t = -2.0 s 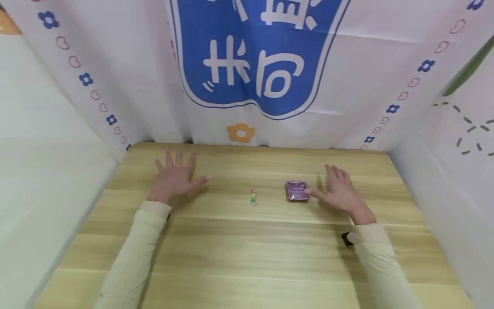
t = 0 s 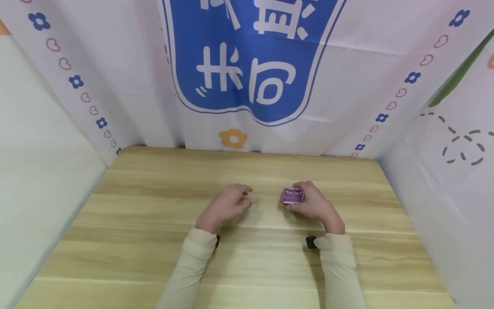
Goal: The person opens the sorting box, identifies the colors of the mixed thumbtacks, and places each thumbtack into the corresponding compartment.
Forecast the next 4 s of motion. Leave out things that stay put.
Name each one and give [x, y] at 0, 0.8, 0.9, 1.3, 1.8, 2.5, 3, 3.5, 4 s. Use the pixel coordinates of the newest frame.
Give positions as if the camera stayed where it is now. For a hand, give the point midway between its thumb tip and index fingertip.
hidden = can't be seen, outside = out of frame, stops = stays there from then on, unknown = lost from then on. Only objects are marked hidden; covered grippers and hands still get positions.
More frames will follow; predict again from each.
purple compartment box with clear lid: [293, 197] [275, 200] [275, 200] [272, 201] [270, 201] [272, 199] [269, 198] [271, 201] [277, 193]
left hand: [247, 196] [263, 200] [265, 202] [261, 204] [260, 208] [260, 208] [251, 189] [253, 185] [257, 189]
right hand: [284, 197] [265, 201] [266, 200] [262, 202] [261, 202] [263, 200] [260, 199] [264, 202] [270, 194]

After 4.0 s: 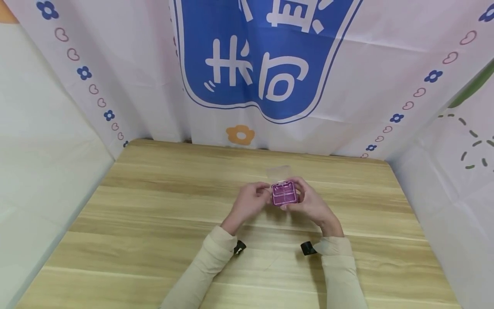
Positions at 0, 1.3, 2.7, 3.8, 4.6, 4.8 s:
left hand: [263, 188] [272, 202] [241, 195] stops

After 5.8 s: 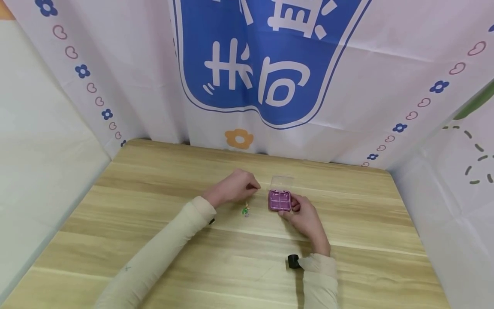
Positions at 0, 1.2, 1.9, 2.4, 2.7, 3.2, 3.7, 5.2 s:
pink thumbtack: [259, 189] hidden hidden hidden [283, 200] [283, 200] [283, 200] hidden
yellow thumbtack: [247, 207] hidden hidden hidden hidden hidden hidden [249, 195]
left hand: [252, 191] [280, 196] [280, 196] [279, 196] [276, 194] [258, 196] [244, 208] [244, 191]

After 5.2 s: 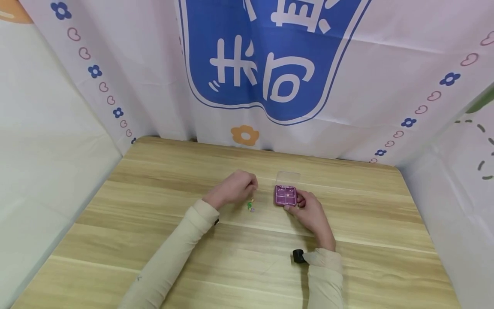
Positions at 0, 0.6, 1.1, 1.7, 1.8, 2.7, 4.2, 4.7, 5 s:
yellow thumbtack: [254, 191] [267, 183] [288, 186] hidden hidden hidden [289, 192] stops
left hand: [249, 187] [262, 182] [281, 185] [281, 189] [282, 189] [281, 189] [252, 202] [245, 208] [245, 208]

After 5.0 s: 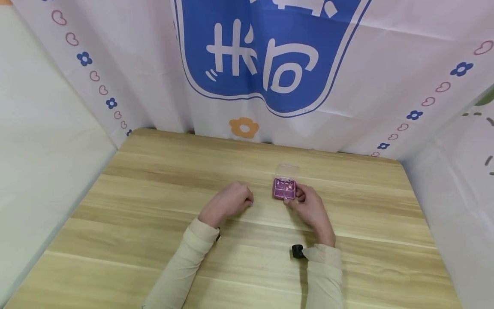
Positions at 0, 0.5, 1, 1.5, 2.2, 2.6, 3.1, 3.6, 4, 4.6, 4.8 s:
green thumbtack: hidden hidden hidden hidden [259, 189] [270, 188] hidden hidden hidden hidden hidden
left hand: [245, 204] [241, 206] [245, 207] [247, 203] [251, 191] [264, 189] [282, 194] [286, 193] stops

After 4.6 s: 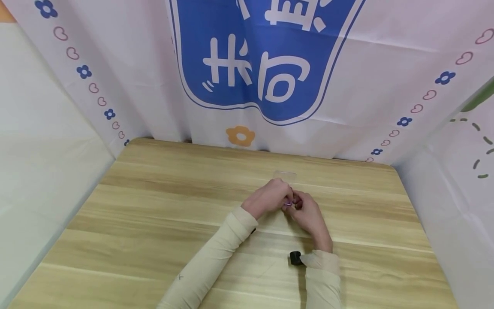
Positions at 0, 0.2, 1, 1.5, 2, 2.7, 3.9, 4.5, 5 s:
green thumbtack: hidden hidden hidden hidden hidden hidden hidden [252, 201] [269, 196]
left hand: [284, 201] [284, 201] [277, 199] [258, 205] [244, 210] [238, 213] [243, 208] [246, 203] [263, 199]

